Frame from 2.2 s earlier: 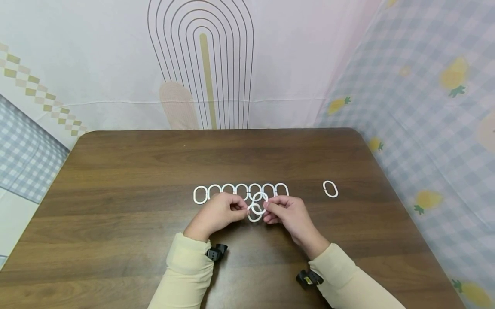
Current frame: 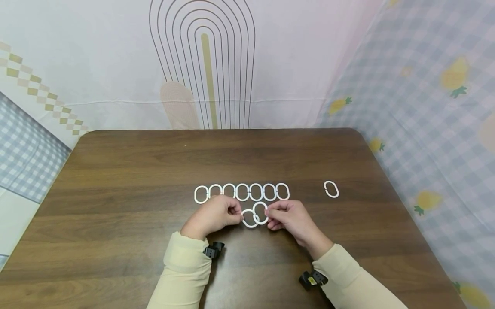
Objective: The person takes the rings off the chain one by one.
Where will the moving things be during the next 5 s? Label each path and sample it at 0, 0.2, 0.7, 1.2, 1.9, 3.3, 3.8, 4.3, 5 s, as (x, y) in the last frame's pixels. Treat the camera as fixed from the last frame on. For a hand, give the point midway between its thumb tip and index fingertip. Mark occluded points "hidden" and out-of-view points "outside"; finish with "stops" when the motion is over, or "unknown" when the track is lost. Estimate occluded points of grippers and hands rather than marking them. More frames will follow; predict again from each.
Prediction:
white oval plastic ring: (261, 214) (261, 214) (264, 211) (272, 203) (282, 195) (296, 190) stops
right hand: (267, 214) (266, 214) (270, 211) (280, 203) (289, 195) (302, 191) (302, 192) (300, 192) (287, 204)

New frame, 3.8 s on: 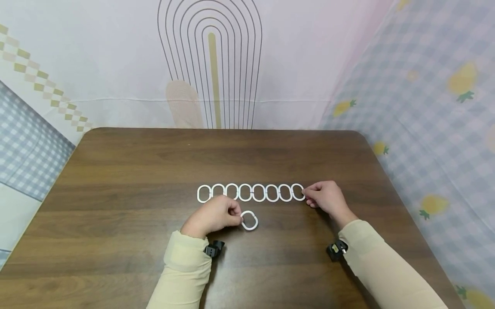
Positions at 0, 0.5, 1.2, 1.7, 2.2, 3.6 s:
white oval plastic ring: (249, 220) (248, 220) (247, 220) (245, 217) (235, 212) (187, 195)
right hand: (305, 193) (303, 193) (290, 205) (286, 214) (286, 217) (284, 220)

